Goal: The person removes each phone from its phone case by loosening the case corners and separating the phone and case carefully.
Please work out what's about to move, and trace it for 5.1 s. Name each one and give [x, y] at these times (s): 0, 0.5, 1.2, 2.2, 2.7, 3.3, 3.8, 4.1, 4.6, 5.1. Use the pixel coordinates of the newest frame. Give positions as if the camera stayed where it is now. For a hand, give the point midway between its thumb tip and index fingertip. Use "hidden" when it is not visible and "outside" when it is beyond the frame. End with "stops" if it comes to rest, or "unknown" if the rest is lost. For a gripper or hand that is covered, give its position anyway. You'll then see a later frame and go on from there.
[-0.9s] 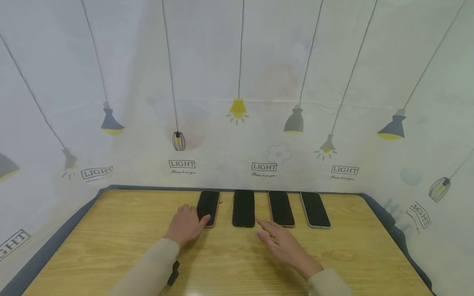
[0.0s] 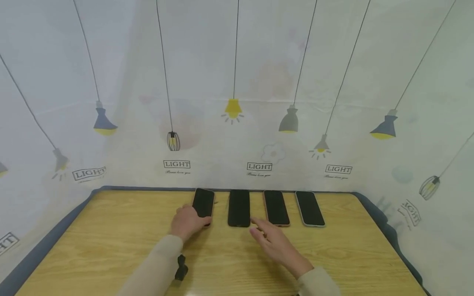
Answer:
black-screen smartphone: [203, 205] [204, 213] [216, 227] [234, 240] [234, 243] [233, 244] [233, 242] [232, 243] [228, 237] [224, 224]
pink phone case: [203, 206] [204, 215] [216, 229] [234, 241] [234, 244] [233, 245] [233, 244] [232, 244] [228, 239] [224, 225]
left hand: [203, 214] [199, 218] [210, 234] [228, 249] [228, 250] [229, 250] [227, 250] [225, 251] [221, 245] [218, 232]
right hand: [250, 218] [246, 216] [246, 215] [245, 213] [245, 213] [247, 213] [246, 213] [243, 216] [241, 217] [236, 230]

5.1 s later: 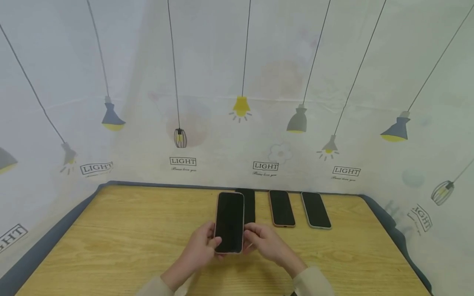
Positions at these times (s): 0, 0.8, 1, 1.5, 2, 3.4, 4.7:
pink phone case: [230, 224] [231, 223] [233, 224] [234, 224] [231, 225] [213, 215] [211, 216]
right hand: [241, 229] [239, 239] [239, 239] [240, 239] [238, 240] [233, 245] [236, 241]

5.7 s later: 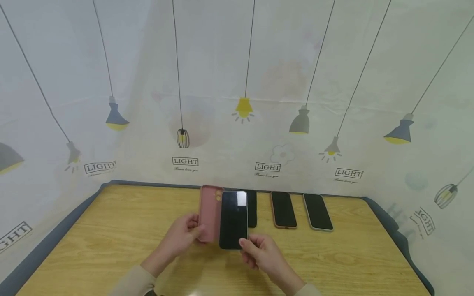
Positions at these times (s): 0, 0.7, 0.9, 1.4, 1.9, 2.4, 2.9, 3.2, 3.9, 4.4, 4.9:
black-screen smartphone: [234, 220] [235, 231] [234, 235] [233, 242] [230, 251] [226, 257] stops
pink phone case: [210, 214] [208, 203] [208, 201] [207, 198] [207, 197] [208, 197] [208, 197] [208, 198] [207, 200] [207, 205] [208, 207]
left hand: [207, 220] [203, 210] [202, 208] [203, 206] [203, 204] [203, 204] [204, 205] [204, 206] [203, 204] [202, 207] [201, 210]
right hand: [241, 242] [241, 251] [240, 253] [240, 262] [235, 269] [232, 272] [234, 276] [235, 275] [248, 263] [255, 255] [257, 255]

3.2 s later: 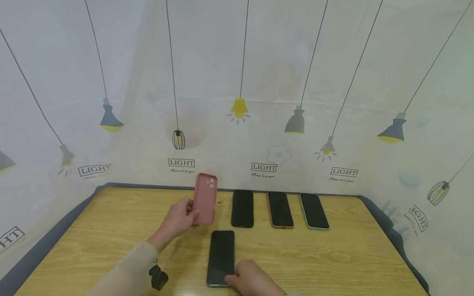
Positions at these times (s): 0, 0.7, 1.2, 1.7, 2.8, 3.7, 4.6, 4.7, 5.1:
left hand: [201, 207] [199, 205] [199, 209] [198, 211] [228, 205] [243, 209] [244, 214] [241, 212] [236, 207]
right hand: [232, 276] [245, 264] [252, 256] [254, 255] [260, 243] [262, 237] [269, 235] stops

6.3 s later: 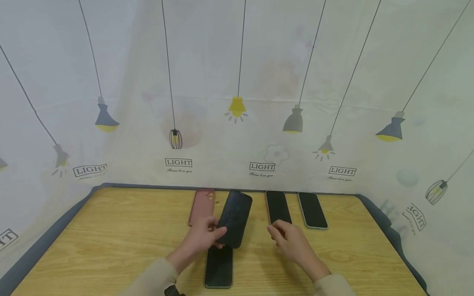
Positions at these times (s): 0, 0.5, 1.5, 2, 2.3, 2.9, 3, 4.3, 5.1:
black-screen smartphone: [234, 219] [239, 227] [245, 236] [245, 236] [246, 235] [246, 233] [246, 233] [245, 231] [241, 218]
black phone case: [234, 220] [239, 229] [245, 238] [245, 237] [246, 236] [246, 235] [246, 235] [245, 232] [241, 219]
left hand: [225, 226] [230, 235] [242, 240] [243, 241] [243, 240] [243, 240] [243, 239] [241, 236] [236, 222]
right hand: [267, 226] [260, 213] [257, 212] [257, 209] [257, 211] [260, 209] [261, 210] [259, 208] [249, 233]

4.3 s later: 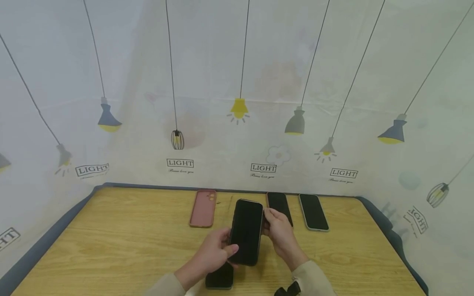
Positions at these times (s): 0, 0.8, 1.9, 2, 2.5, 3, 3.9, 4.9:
black-screen smartphone: [246, 232] [242, 219] [247, 221] [247, 221] [246, 221] [245, 220] [242, 217] [244, 216]
black phone case: [246, 234] [242, 220] [247, 222] [247, 222] [246, 223] [245, 222] [231, 213] [231, 213]
left hand: [242, 237] [237, 223] [241, 225] [241, 225] [240, 225] stops
right hand: [260, 209] [250, 234] [251, 240] [251, 240] [251, 241] [249, 239] [249, 244] [249, 240]

